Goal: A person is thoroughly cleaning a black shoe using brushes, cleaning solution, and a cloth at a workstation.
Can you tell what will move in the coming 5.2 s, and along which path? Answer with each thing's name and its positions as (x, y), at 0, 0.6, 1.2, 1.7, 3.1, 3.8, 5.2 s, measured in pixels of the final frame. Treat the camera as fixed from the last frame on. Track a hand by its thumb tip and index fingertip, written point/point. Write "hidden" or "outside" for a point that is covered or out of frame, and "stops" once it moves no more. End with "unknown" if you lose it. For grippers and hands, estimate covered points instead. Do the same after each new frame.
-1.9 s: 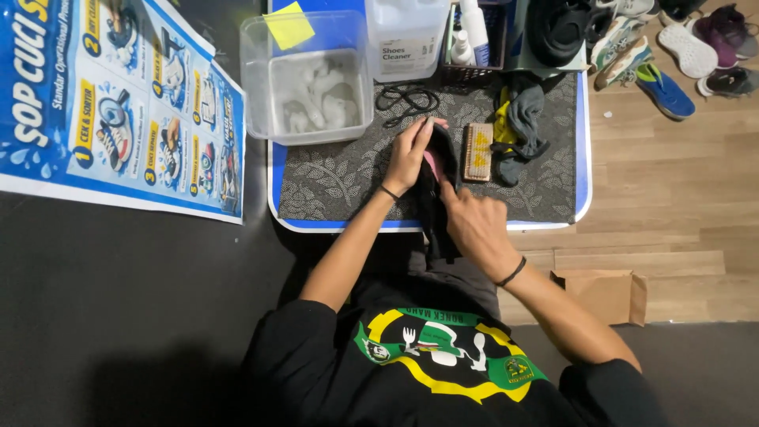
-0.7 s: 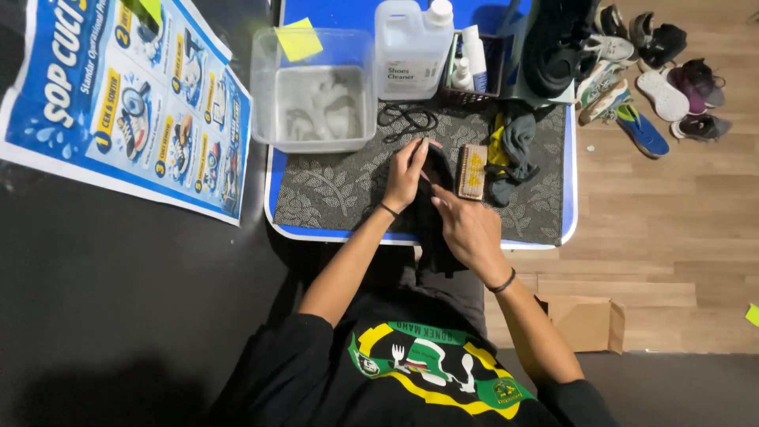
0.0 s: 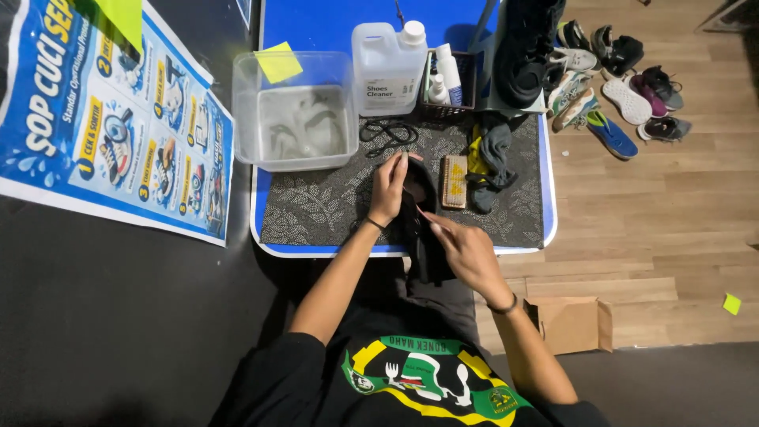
black sneaker: (421, 221) (425, 214) (439, 204) (432, 212) (386, 233) (415, 209) (425, 160)
pink handled brush: (421, 212) (428, 201) (434, 207) (423, 222) (409, 260) (424, 247) (428, 221)
left hand: (407, 154)/(422, 157) (402, 168)/(420, 159) (425, 186)/(440, 165) (405, 205)/(420, 178) (339, 233)/(340, 226) (363, 228)/(369, 215) (390, 191)/(396, 172)
right hand: (436, 228)/(422, 215) (443, 210)/(426, 198) (450, 231)/(436, 206) (442, 243)/(427, 224) (401, 274)/(398, 260) (422, 257)/(422, 246) (438, 254)/(428, 218)

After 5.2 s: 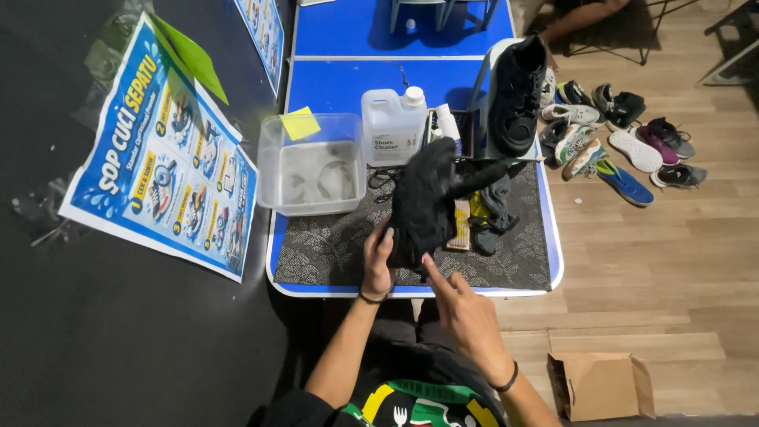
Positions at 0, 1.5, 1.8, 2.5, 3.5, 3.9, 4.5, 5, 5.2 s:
black sneaker: (423, 204) (446, 236) (436, 215) (441, 220) (443, 235) (423, 259) (406, 251) (409, 246) (410, 243)
pink handled brush: (427, 260) (435, 283) (436, 265) (434, 275) (427, 259) (409, 261) (400, 240) (396, 235) (395, 233)
left hand: (391, 232)/(398, 215) (407, 244)/(419, 223) (398, 228)/(405, 217) (401, 229)/(410, 220) (391, 224)/(404, 230) (393, 223)/(402, 247) (392, 237)/(377, 214) (383, 250)/(389, 247) (389, 257)/(391, 252)
right hand: (437, 291)/(427, 257) (452, 297)/(437, 284) (458, 280)/(437, 269) (447, 283)/(431, 268) (461, 269)/(441, 263) (435, 265)/(419, 261) (422, 247)/(406, 237) stops

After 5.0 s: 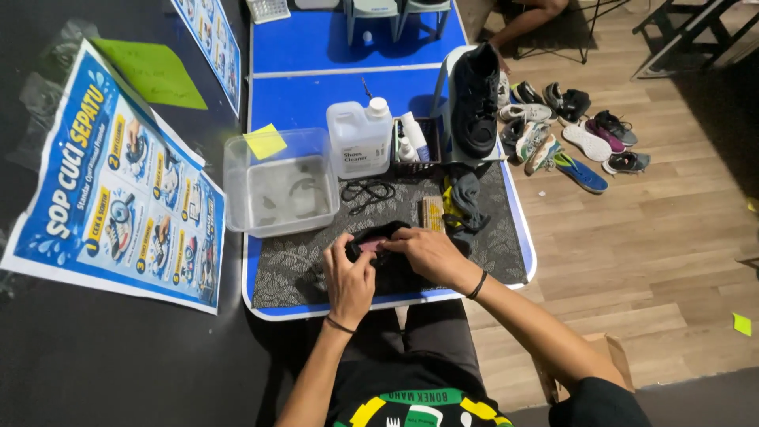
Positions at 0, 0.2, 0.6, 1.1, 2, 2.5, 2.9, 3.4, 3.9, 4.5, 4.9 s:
black sneaker: (389, 255) (389, 252) (390, 261) (386, 260) (389, 259) (385, 261) (384, 261) (393, 265) (406, 267) (398, 285) (397, 291)
pink handled brush: (375, 246) (374, 243) (388, 252) (389, 261) (389, 251) (381, 251) (387, 256) (398, 255) (400, 272) (381, 308) (370, 325)
left hand: (363, 262)/(369, 258) (370, 268)/(372, 263) (377, 275)/(373, 260) (373, 274)/(369, 267) (375, 268)/(369, 260) (372, 272)/(368, 265) (371, 271)/(369, 265) (361, 242)/(354, 220) (379, 261)/(385, 242) (344, 254)/(338, 244) (345, 283)/(354, 277)
right hand: (404, 248)/(384, 246) (401, 248)/(386, 246) (418, 262)/(406, 261) (427, 278)/(407, 269) (419, 265)/(403, 254) (407, 262)/(389, 249) (417, 270)/(398, 257) (423, 264)/(410, 258) (408, 285)/(399, 269) (388, 319)/(382, 300) (386, 339)/(374, 323)

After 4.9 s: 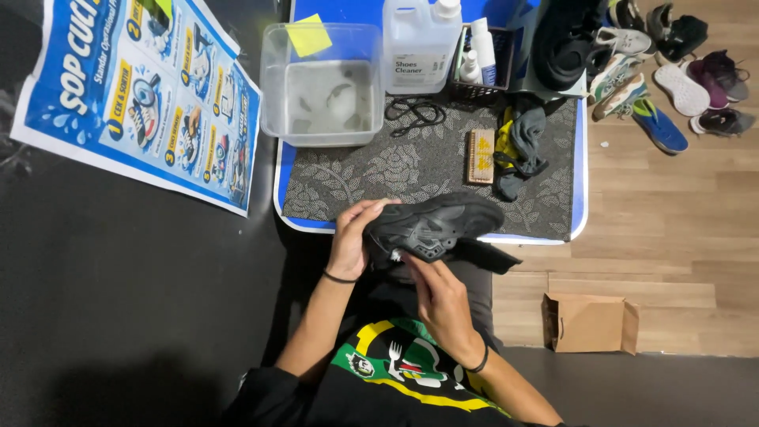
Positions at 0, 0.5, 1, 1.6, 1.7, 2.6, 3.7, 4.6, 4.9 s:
black sneaker: (434, 227) (464, 170) (454, 148) (456, 141) (465, 144) (476, 147) (477, 141) (467, 129) (461, 125)
pink handled brush: (401, 256) (443, 212) (451, 197) (453, 213) (458, 216) (490, 195) (466, 202) (473, 188) (476, 190)
left hand: (381, 209)/(391, 204) (401, 186)/(421, 160) (415, 175)/(423, 154) (414, 168)/(424, 143) (424, 172)/(433, 147) (453, 162)/(460, 146) (444, 151)/(454, 133) (444, 142)/(446, 125) (428, 148)/(438, 126)
right hand: (415, 273)/(406, 255) (477, 224)/(454, 215) (478, 211)/(458, 196) (467, 233)/(455, 214) (472, 235)/(460, 219) (515, 208)/(501, 203) (489, 217)/(464, 200) (506, 213)/(474, 194) (493, 198)/(471, 178)

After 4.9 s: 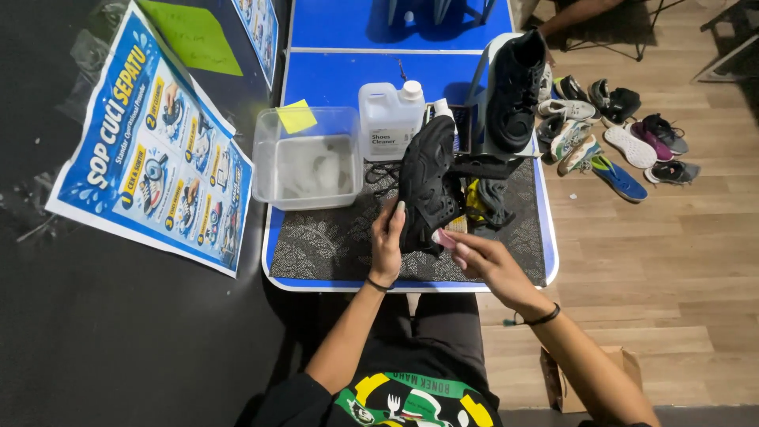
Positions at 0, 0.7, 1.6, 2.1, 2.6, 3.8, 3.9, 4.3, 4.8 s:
black sneaker: (427, 185) (422, 198) (416, 191) (427, 192) (424, 196) (434, 203) (437, 205) (442, 206) (442, 216)
pink handled brush: (446, 241) (427, 248) (426, 245) (452, 240) (425, 253) (439, 260) (440, 263) (473, 251) (439, 272)
left hand: (400, 206)/(408, 187) (397, 212)/(401, 195) (386, 210)/(390, 191) (392, 215)/(402, 191) (385, 214)/(399, 197) (400, 218)/(410, 217) (401, 221)/(411, 217) (404, 226)/(417, 224) (399, 235)/(407, 249)
right hand: (461, 247)/(441, 231) (460, 257)/(432, 250) (468, 271)/(432, 253) (463, 240)/(442, 229) (451, 273)/(429, 254) (454, 284)/(439, 256) (454, 281)/(438, 260) (481, 251)/(461, 238) (468, 293)/(442, 274)

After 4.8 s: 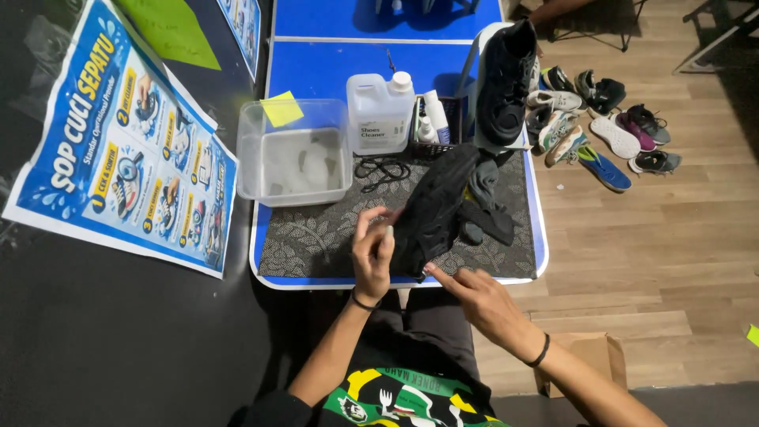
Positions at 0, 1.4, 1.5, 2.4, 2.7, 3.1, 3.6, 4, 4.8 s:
black sneaker: (432, 211) (406, 210) (405, 211) (392, 215) (391, 212) (394, 205) (397, 207) (404, 211) (409, 219)
pink handled brush: (429, 268) (520, 217) (516, 215) (502, 217) (496, 217) stops
grey and yellow cloth: (480, 199) (480, 199) (480, 199) (475, 192) (469, 235) (407, 257) (418, 245) (405, 261) (412, 270)
left hand: (388, 231)/(397, 245) (377, 217)/(409, 213) (378, 219)/(413, 218) (368, 224)/(388, 210) (366, 232)/(374, 218) (372, 238)/(373, 223) (397, 238)/(383, 215) (403, 239)/(392, 213) (408, 240)/(394, 212)
right hand: (459, 288)/(433, 269) (515, 237)/(520, 222) (505, 237)/(516, 224) (485, 207)/(495, 176) (498, 240)/(501, 220) (429, 277)/(429, 252) (434, 255)/(428, 238) (420, 258)/(411, 254) (419, 291)/(407, 258)

